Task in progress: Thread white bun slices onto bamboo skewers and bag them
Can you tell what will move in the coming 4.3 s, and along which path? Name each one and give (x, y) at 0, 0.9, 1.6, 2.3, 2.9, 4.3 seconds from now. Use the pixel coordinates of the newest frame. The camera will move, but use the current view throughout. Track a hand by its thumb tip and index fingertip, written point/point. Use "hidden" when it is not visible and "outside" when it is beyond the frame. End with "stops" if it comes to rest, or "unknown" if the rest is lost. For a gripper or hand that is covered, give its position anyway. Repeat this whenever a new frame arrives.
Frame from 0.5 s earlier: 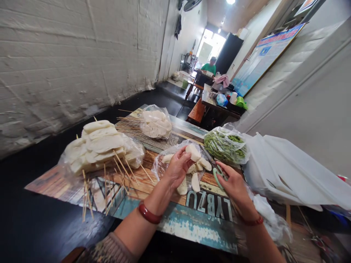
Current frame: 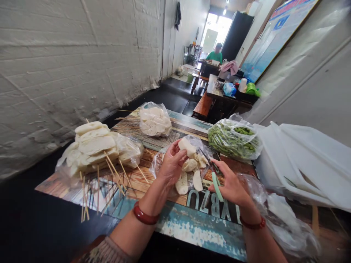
large white bun slice: (187, 148) (197, 148) (196, 148) (195, 148) (191, 146) (199, 154)
green-handled scissors: (214, 175) (212, 172) (210, 174) (208, 173) stops
left hand: (188, 150)/(183, 140) (201, 154)/(193, 142) (199, 154)/(192, 144) (198, 154)/(191, 146) (195, 153)/(189, 144) (197, 152)/(193, 147)
right hand: (210, 183)/(209, 159) (209, 189)/(209, 162) (208, 184)/(207, 164) (205, 183)/(203, 167) (204, 181)/(202, 169) (204, 182)/(203, 164)

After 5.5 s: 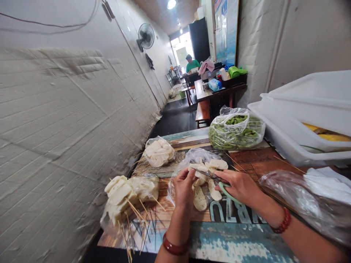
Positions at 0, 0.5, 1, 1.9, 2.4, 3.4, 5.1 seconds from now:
large white bun slice: (197, 169) (197, 167) (198, 172) (201, 178) (212, 182) (200, 168) (199, 173)
green-handled scissors: (217, 180) (217, 180) (219, 178) (224, 175) stops
empty clear plastic bag: (304, 199) (304, 199) (304, 199) (304, 199) (304, 199) outside hidden
left hand: (195, 169)/(195, 168) (194, 169)/(193, 166) (197, 170)/(196, 167) (209, 180)/(199, 159) (220, 186)/(208, 160) (202, 171)/(202, 166) (200, 177)/(204, 172)
right hand: (217, 187)/(212, 175) (217, 190)/(212, 174) (217, 186)/(212, 176) (220, 174)/(214, 168) (215, 182)/(216, 180) (336, 223)/(337, 197) unknown

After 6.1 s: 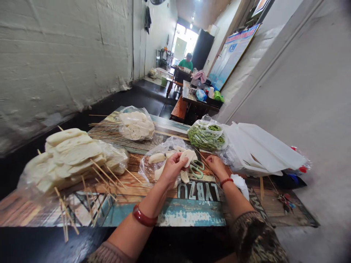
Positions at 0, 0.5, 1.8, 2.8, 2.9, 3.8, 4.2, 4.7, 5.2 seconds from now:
large white bun slice: (189, 157) (185, 156) (180, 151) (182, 152) (183, 152) (186, 155) (187, 158) (193, 166) (195, 169)
bamboo skewer: (203, 158) (215, 148) (186, 163) (186, 163) (187, 163) (188, 167) (189, 169) hidden hidden
left hand: (191, 158)/(189, 158) (186, 154)/(188, 154) (183, 150)/(179, 149) (185, 151)/(181, 150) (185, 151)/(181, 150) (189, 155)/(185, 152) (188, 154)/(184, 146) (194, 163)/(195, 158) (196, 165)/(198, 160)
right hand: (206, 160)/(207, 162) (215, 152)/(212, 150) (192, 174)/(184, 165) stops

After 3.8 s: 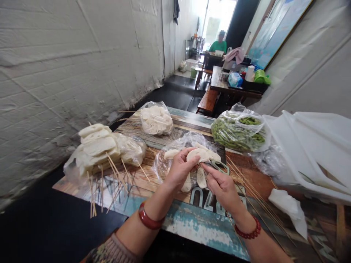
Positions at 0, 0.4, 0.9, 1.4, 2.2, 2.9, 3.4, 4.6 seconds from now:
large white bun slice: (199, 156) (197, 160) (205, 171) (209, 175) (204, 163) (234, 149) stops
bamboo skewer: (202, 169) (202, 172) hidden hidden hidden (234, 160) stops
left hand: (202, 156)/(199, 150) (197, 156)/(197, 144) (203, 170)/(207, 162) (207, 172)/(212, 165) (204, 159)/(206, 158) (179, 169)/(179, 165) (174, 172)/(175, 168) (187, 156)/(184, 154)

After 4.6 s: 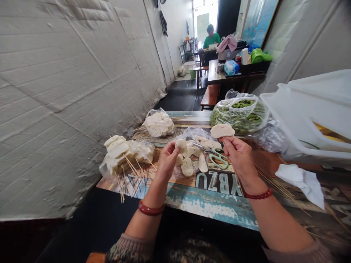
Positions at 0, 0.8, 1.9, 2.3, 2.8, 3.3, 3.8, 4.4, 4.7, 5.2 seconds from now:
large white bun slice: (223, 131) (220, 133) (221, 132) (220, 132) (220, 132) (221, 133) (219, 133) (203, 147) (200, 151) (199, 152)
bamboo skewer: (224, 141) (236, 182) (238, 183) (236, 180) (235, 178) (224, 143) (222, 142) (208, 154) (204, 159) (202, 159)
small white bun slice: hidden hidden hidden hidden hidden (183, 151) (180, 148) (189, 132) (185, 135) (184, 136)
oval white bun slice: (187, 167) (187, 167) (187, 167) (191, 166) (194, 154) (186, 167) stops
left hand: (182, 146)/(182, 146) (182, 163)/(186, 157) (178, 169)/(180, 155) (195, 176)/(198, 165) (196, 158)/(195, 158) (187, 151)/(184, 150) (179, 148)/(179, 140) (187, 132)/(185, 129) (183, 134)/(184, 132) (181, 134)/(184, 133)
right hand: (223, 140)/(219, 144) (221, 142)/(218, 145) (222, 141)/(218, 144) (222, 141)/(218, 144) (221, 141)/(218, 144) (221, 141)/(218, 145) (220, 142)/(217, 146) (207, 154)/(209, 164) (202, 159)/(203, 167) (201, 159)/(201, 166)

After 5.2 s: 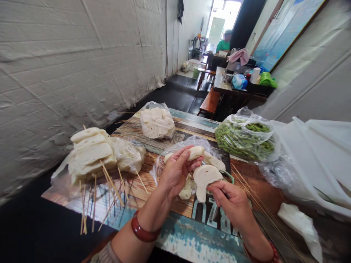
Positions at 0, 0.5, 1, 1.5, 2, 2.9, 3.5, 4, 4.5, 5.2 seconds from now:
large white bun slice: (207, 175) (208, 175) (209, 173) (208, 176) (211, 180) (221, 169) (227, 166) (229, 166) (220, 172) (208, 177)
bamboo skewer: (212, 187) (212, 186) (212, 184) (210, 186) (212, 189) (223, 179) (231, 177) (233, 178) (226, 183) (212, 187)
small white bun slice: (195, 153) (196, 153) (201, 155) (199, 158) (203, 165) (214, 155) (223, 151) (226, 151) (211, 158) (199, 164)
small white bun slice: hidden hidden hidden hidden hidden hidden hidden (191, 158) (201, 148) (189, 150)
left hand: (193, 150)/(194, 147) (195, 151)/(194, 147) (201, 156)/(200, 150) (200, 159)/(199, 146) (210, 167)/(212, 161) (188, 150)/(188, 145) (176, 160)/(178, 158) (190, 151)/(190, 151) (200, 149)/(196, 138) (190, 149)/(189, 143)
right hand: (211, 188)/(208, 195) (211, 186)/(209, 194) (212, 184)/(210, 195) (211, 186)/(208, 192) (213, 186)/(212, 194) (221, 180)/(218, 183) (231, 178)/(225, 181) (233, 179)/(227, 184) (226, 183)/(220, 191) (210, 186)/(208, 192)

